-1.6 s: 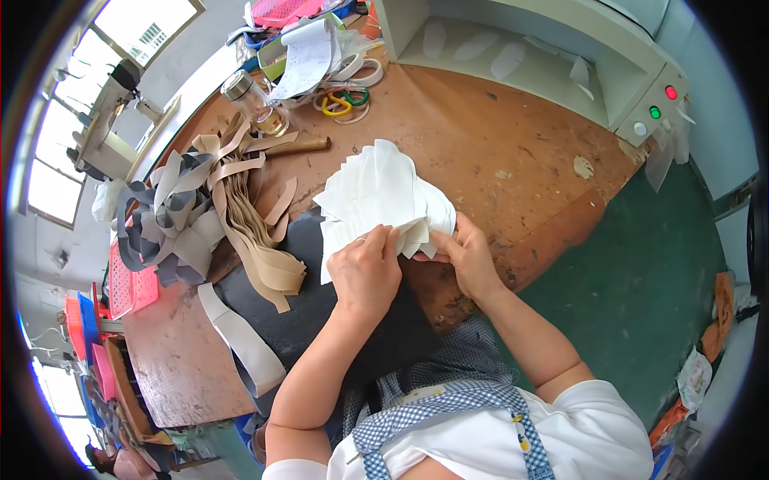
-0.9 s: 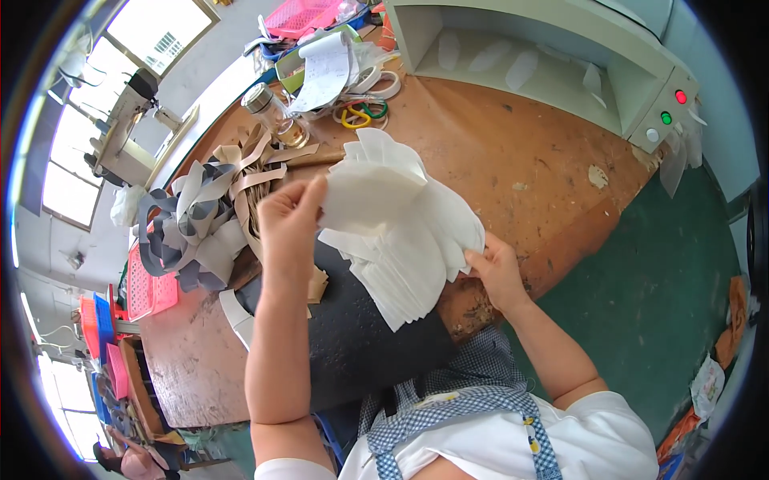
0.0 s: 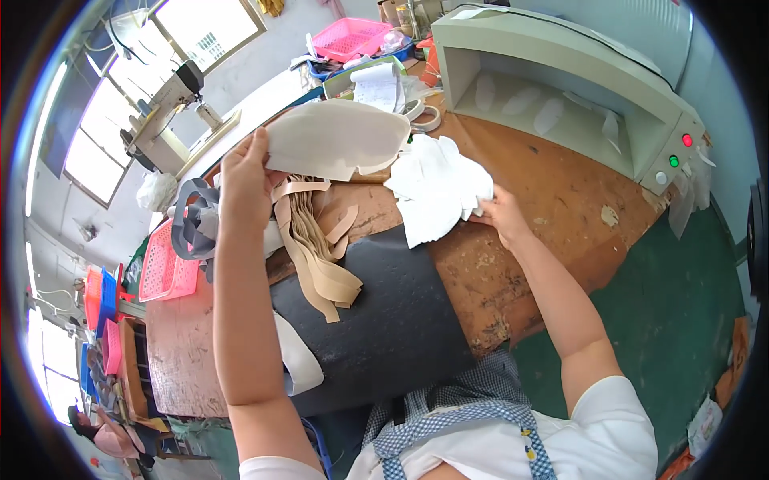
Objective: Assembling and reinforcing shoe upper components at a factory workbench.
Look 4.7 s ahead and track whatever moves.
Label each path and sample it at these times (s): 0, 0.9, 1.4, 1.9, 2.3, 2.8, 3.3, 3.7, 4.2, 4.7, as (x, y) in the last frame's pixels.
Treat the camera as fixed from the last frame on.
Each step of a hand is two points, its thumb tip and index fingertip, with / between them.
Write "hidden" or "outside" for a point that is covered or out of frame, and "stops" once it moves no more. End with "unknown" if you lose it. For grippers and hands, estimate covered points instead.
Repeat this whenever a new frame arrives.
large white notched sheet: (336, 139) (472, 288) (463, 329) (465, 336) (451, 296) (498, 254) (508, 250) stops
small white notched piece: hidden hidden hidden hidden (468, 354) (691, 366) (586, 214) (565, 219) stops
grey looped shoe upper: (298, 356) (298, 356) (298, 356) (298, 356) (298, 356) (298, 356) (298, 356) (298, 356) (298, 356) (282, 339)
left hand: (259, 130)/(280, 133) (437, 251)/(434, 241) (444, 254)/(439, 267) (444, 261)/(444, 277) (421, 228)/(413, 247) (478, 179)/(470, 187) (422, 167)/(412, 170) (400, 166)/(404, 170) (433, 370)/(443, 359) (280, 346)/(265, 328)
right hand: (478, 197)/(474, 187) (476, 271)/(465, 249) (460, 275)/(467, 274) (466, 292)/(471, 289) (484, 383)/(487, 379) (733, 327)/(719, 329) (603, 175)/(602, 172) (531, 196)/(527, 178) (422, 276)/(412, 269) (328, 379)/(305, 357)

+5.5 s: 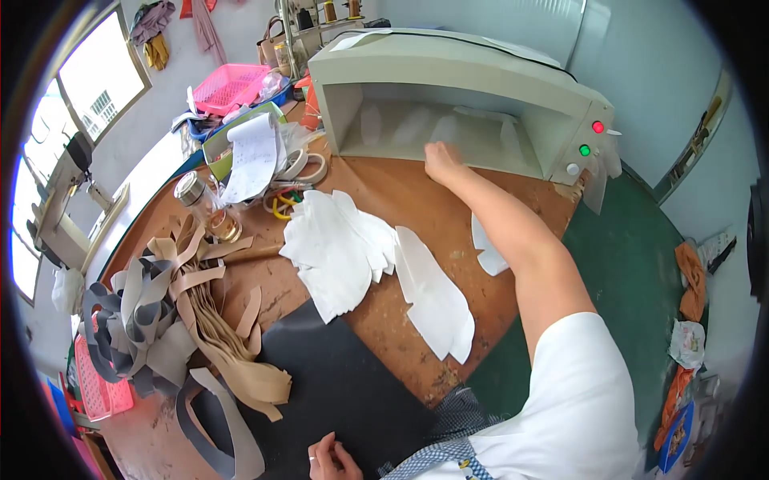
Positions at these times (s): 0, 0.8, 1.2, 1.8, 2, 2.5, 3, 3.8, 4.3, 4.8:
white heel reinforcement piece: (445, 128) (445, 128) (449, 126) (416, 166) (394, 195) outside outside (312, 463) (276, 452) (262, 452)
left hand: (334, 446)/(331, 439) (334, 441)/(331, 435) (337, 440)/(334, 434) (344, 434)/(340, 427) (349, 433)/(321, 414) (320, 474)/(305, 463) outside outside/(241, 479) (263, 449)/(264, 439) (263, 454)/(265, 439)
right hand: (430, 159)/(430, 157) (431, 151)/(428, 146) (438, 151)/(436, 150) (453, 108)/(449, 102) (426, 145)/(400, 139) outside/(295, 442) (351, 454)/(348, 474) (319, 460)/(307, 445) (291, 447)/(274, 426) (278, 444)/(264, 424)

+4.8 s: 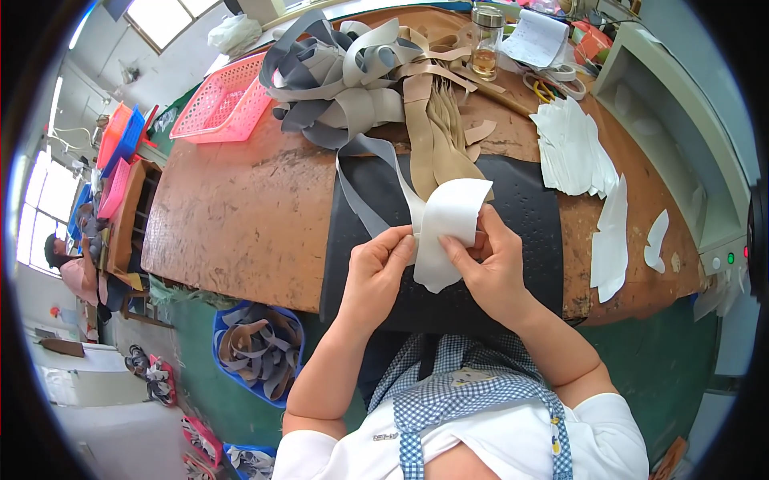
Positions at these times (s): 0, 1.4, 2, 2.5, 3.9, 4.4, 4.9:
grey looped shoe upper: (382, 192) (367, 206) (390, 232) (376, 213) (389, 232) (376, 224) (375, 226)
white heel reinforcement piece: (447, 230) (410, 237) (483, 279) (517, 243) (482, 262) (450, 264) (444, 267)
left hand: (414, 241)/(421, 232) (375, 262)/(385, 259) (373, 239)/(386, 241) (352, 193)/(360, 202) (414, 255)/(418, 249) stops
right hand: (446, 241)/(451, 213) (403, 262)/(402, 249) (447, 303)/(447, 283) (511, 236)/(506, 221) (479, 267)/(476, 231) (449, 266)/(448, 235) (454, 259)/(445, 240)

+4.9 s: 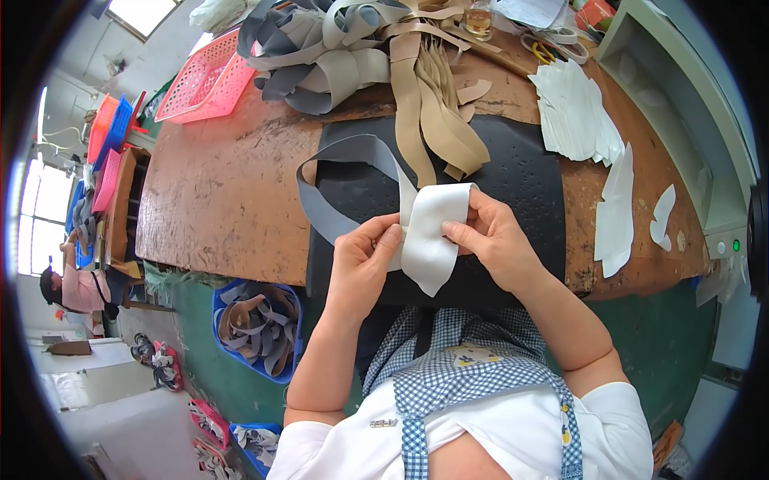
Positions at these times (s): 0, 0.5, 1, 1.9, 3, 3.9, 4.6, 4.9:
grey looped shoe upper: (361, 192) (359, 190) (355, 188) (344, 197) (346, 204) (443, 180) (414, 190) (420, 180)
white heel reinforcement piece: (434, 235) (432, 234) (427, 235) (402, 223) (389, 237) (446, 247) (440, 255) (441, 243)
left hand: (399, 227)/(406, 218) (397, 228)/(405, 220) (409, 243)/(404, 224) (395, 253)/(393, 233) (386, 277)/(382, 240) (406, 230)/(413, 253) (476, 322)/(472, 315) (401, 202)/(418, 212)
right hand: (445, 227)/(436, 206) (440, 231)/(433, 205) (430, 240)/(426, 208) (396, 224)/(401, 188) (384, 208)/(394, 175) (453, 278)/(441, 248) (440, 232)/(432, 245) (447, 217)/(427, 233)

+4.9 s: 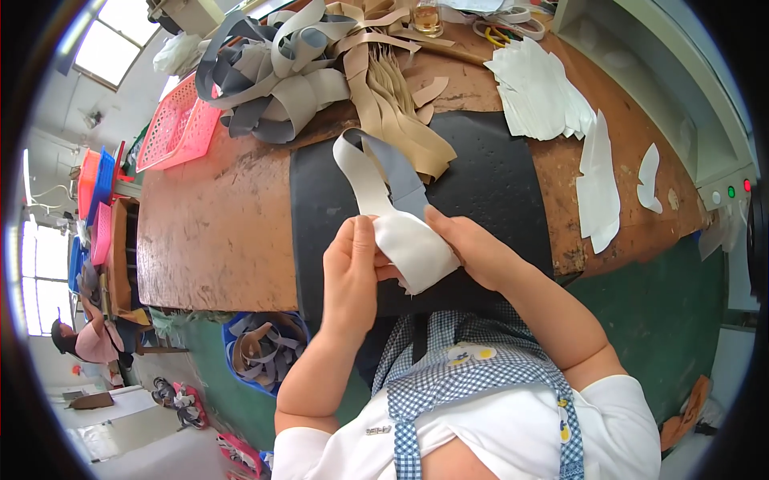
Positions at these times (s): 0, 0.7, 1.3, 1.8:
white heel reinforcement piece: (416, 250) (412, 241) (419, 262) (398, 242)
left hand: (366, 218)/(387, 224) (413, 243)/(383, 205) (419, 243)/(389, 197) (372, 211)/(380, 210)
right hand: (419, 223)/(404, 241) (421, 280)/(414, 264) (430, 294)/(422, 283) (420, 257)/(426, 255)

